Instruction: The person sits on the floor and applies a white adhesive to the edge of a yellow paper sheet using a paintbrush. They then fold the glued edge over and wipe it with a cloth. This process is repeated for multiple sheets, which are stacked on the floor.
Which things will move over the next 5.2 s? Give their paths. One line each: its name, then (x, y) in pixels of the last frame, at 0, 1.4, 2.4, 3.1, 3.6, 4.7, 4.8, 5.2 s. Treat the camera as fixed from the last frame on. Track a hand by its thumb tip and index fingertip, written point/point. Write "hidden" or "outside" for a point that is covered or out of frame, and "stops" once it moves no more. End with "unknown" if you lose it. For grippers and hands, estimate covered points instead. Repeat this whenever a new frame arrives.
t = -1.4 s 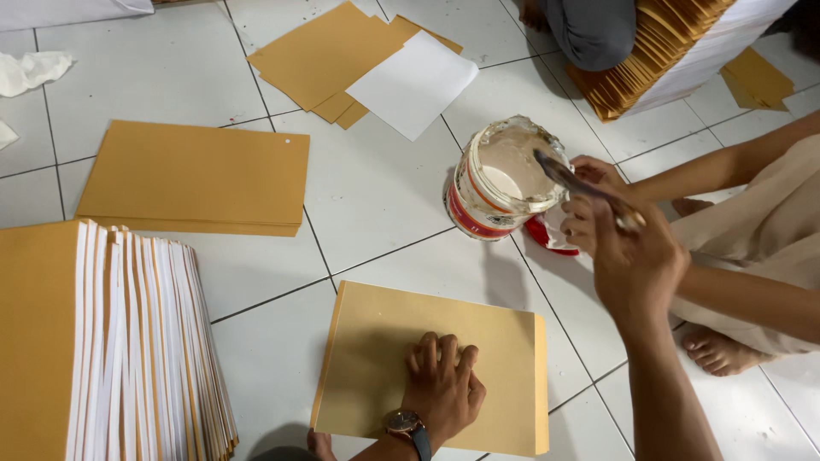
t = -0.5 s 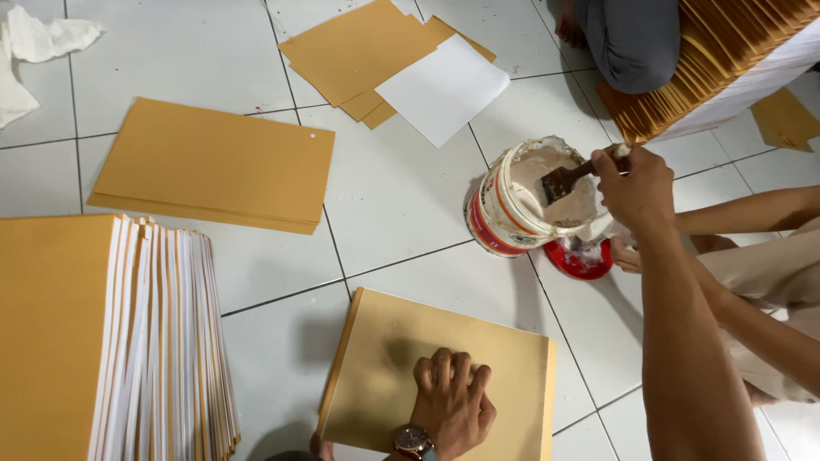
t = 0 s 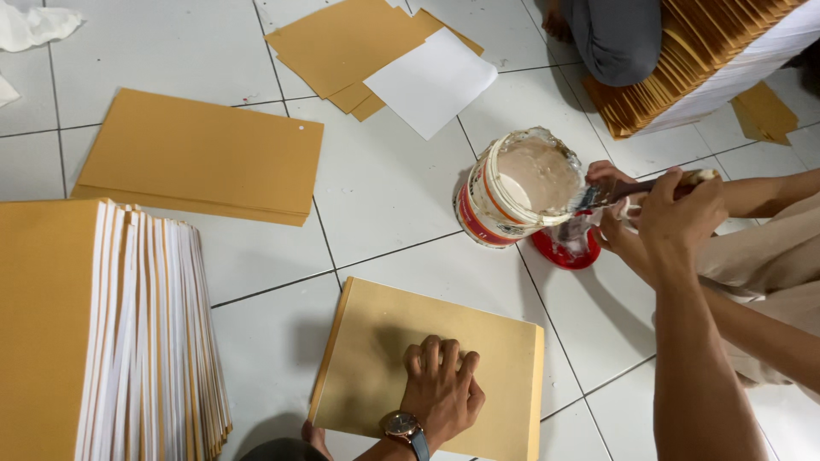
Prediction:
paintbrush with dark handle: (634, 188) (633, 297) (597, 358) (564, 452) (558, 425) (586, 385) (568, 401) (584, 455)
right hand: (680, 169)/(674, 190) (689, 310)/(677, 314) (630, 346)/(616, 350) outside/(562, 450) (555, 427)/(552, 422) (578, 379)/(575, 372) (563, 405)/(558, 398) (586, 437)/(577, 431)

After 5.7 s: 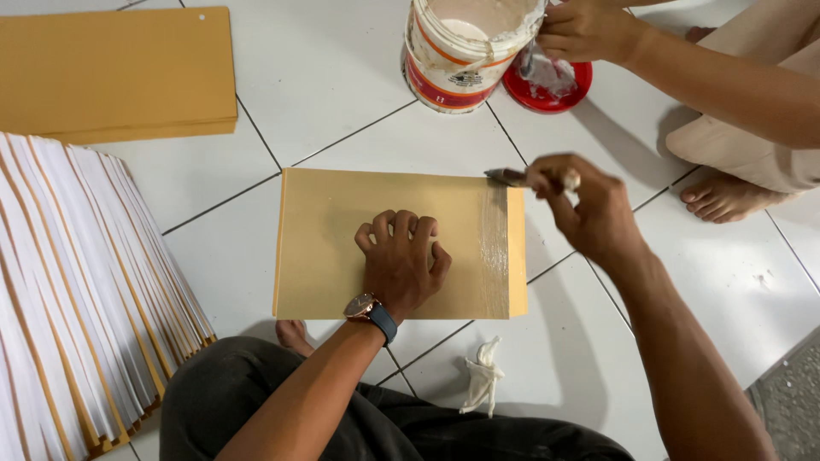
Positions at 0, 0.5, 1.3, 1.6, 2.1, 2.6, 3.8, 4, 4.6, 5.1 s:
paintbrush with dark handle: (525, 179) (541, 308) (572, 106) (554, 71) (548, 62) stops
left hand: (432, 247)/(431, 236) (429, 249)/(429, 239) (424, 247)/(425, 236) (429, 247)/(423, 238) (436, 252)/(434, 240) (439, 248)/(445, 241) (464, 254)/(467, 235) (463, 252)/(474, 236) (508, 251)/(484, 256) (492, 249)/(483, 256)
right hand: (531, 177)/(529, 170) (563, 332)/(560, 314) (598, 80)/(589, 96) (567, 45)/(570, 49) (562, 210)/(552, 210) (526, 292)/(523, 288) (529, 298)/(525, 295) (508, 293)/(509, 296) (494, 292)/(498, 295) (457, 389)/(472, 357)

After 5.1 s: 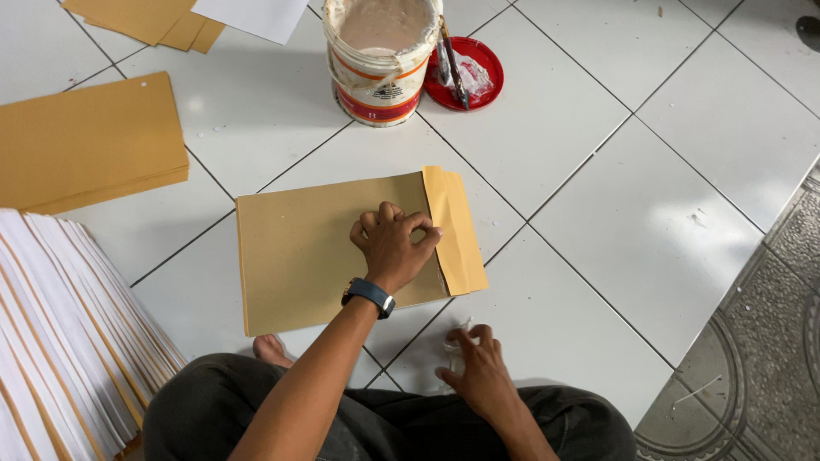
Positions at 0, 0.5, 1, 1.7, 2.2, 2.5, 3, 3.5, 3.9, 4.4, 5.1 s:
small white wiping cloth: (457, 348) (508, 272) (457, 267) (454, 230) (463, 277) (445, 193) (458, 261) (437, 196) (428, 165) (440, 216) (452, 239)
left hand: (435, 232)/(430, 241) (430, 235)/(420, 241) (430, 236)/(417, 240) (433, 237)/(416, 233) (429, 236)/(416, 235) (430, 235)/(418, 234) (430, 242)/(416, 231) (431, 237)/(416, 228) (429, 239)/(415, 230) (430, 236)/(417, 229) (404, 236)/(404, 230)
right hand: (438, 375)/(446, 341) (504, 280)/(510, 270) (455, 269)/(471, 266) (452, 226)/(461, 223) (458, 274)/(461, 281) (437, 189)/(450, 187) (451, 257)/(466, 257) (420, 204)/(446, 194) (416, 168)/(442, 172) (433, 215)/(440, 210) (440, 240)/(465, 238)

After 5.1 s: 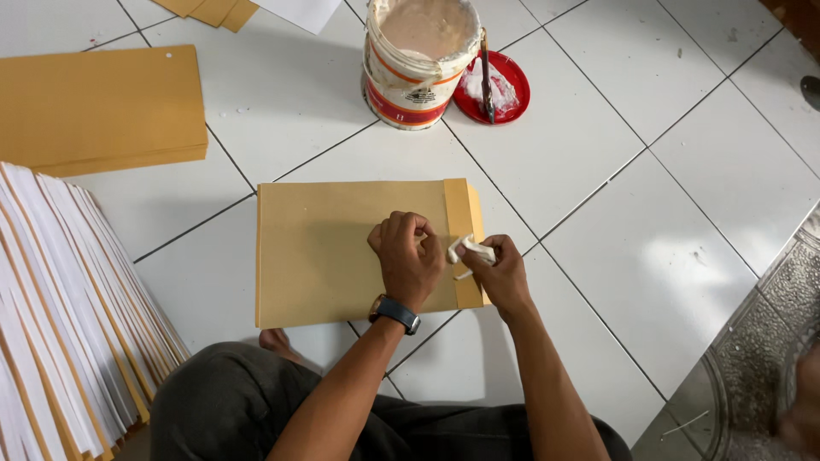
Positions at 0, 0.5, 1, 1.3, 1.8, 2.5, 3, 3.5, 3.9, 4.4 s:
small white wiping cloth: (469, 251) (465, 283) (467, 292) (453, 197) (465, 279) (464, 276) (471, 263) (465, 235) (467, 250) (459, 182)
left hand: (425, 243)/(428, 237) (424, 242)/(429, 237) (420, 242)/(427, 238) (418, 244)/(430, 237) (419, 240)/(429, 234) (445, 241)/(428, 207) (447, 242)/(432, 213) (449, 239)/(437, 217) stops
right hand: (459, 250)/(481, 251) (461, 286)/(480, 285) (458, 295)/(483, 296) (446, 197)/(470, 205) (455, 277)/(480, 285) (457, 287)/(467, 260) (472, 260)/(481, 257) (465, 231)/(476, 232) (470, 256)/(478, 256) (460, 179)/(469, 183)

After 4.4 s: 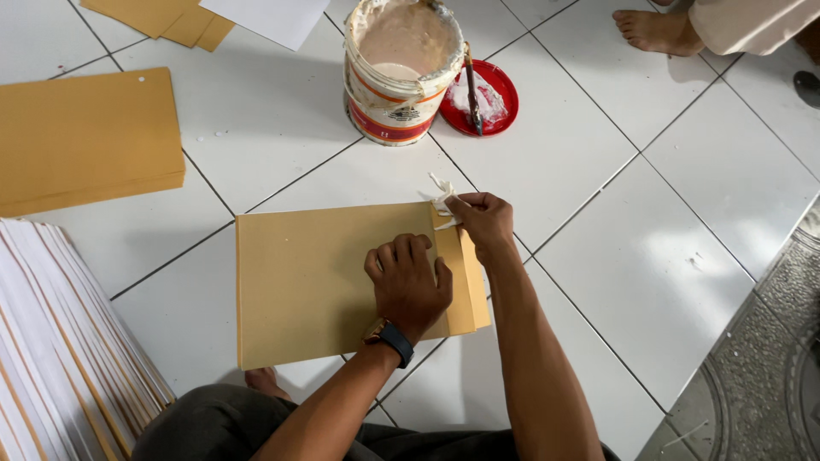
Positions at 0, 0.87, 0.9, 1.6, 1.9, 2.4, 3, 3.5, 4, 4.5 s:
small white wiping cloth: (446, 202) (447, 209) (451, 221) (448, 210) (468, 295) (446, 406) (446, 406) (436, 394) (492, 369) (430, 266)
yellow paper sheet with flap: (351, 282) (354, 280) (353, 280) (352, 278) (349, 280) (350, 285) (350, 285) (364, 218) (350, 347) (351, 351)
left hand: (436, 262)/(424, 248) (437, 262)/(428, 253) (438, 263)/(428, 255) (436, 261)/(427, 251) (437, 263)/(427, 252) (436, 327)/(427, 288) (399, 334)/(407, 303) (317, 239)/(326, 170) (329, 298)/(324, 275) (381, 283)/(365, 262)
right hand: (447, 199)/(456, 201) (449, 211)/(460, 214) (450, 220)/(462, 223) (448, 206)/(458, 209) (465, 303)/(477, 305) (485, 370)/(481, 357) (462, 337)/(475, 310) (456, 402)/(437, 385) (488, 368)/(494, 359) (442, 276)/(434, 260)

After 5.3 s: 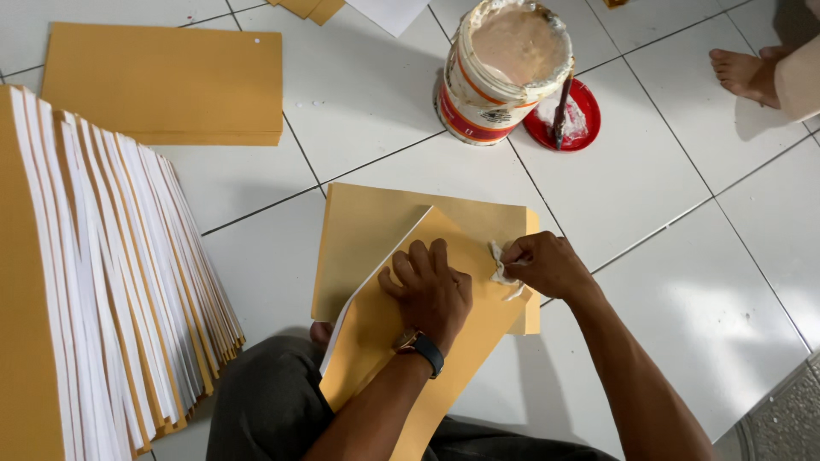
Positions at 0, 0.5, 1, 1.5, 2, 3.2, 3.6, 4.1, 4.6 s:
paintbrush with dark handle: (561, 109) (561, 109) (561, 109) (561, 109) (561, 109) (561, 109) (561, 109) (561, 109) (600, 91)
small white wiping cloth: (505, 266) (457, 228) (528, 379) (518, 392) (518, 392) (518, 392) (518, 392) (518, 392) hidden
yellow paper sheet with flap: (423, 327) (418, 329) (420, 331) (437, 348) outside outside outside hidden hidden
left hand: (446, 274)/(437, 250) (447, 274)/(437, 247) (443, 269)/(438, 249) (408, 288)/(376, 268) unknown
right hand: (505, 274)/(504, 266) (455, 231)/(455, 219) (549, 377)/(545, 399) (460, 379)/(471, 369) outside/(352, 367) (245, 385)/(255, 340) (421, 415)/(414, 402) (548, 272)/(533, 277) (603, 84)/(597, 90)

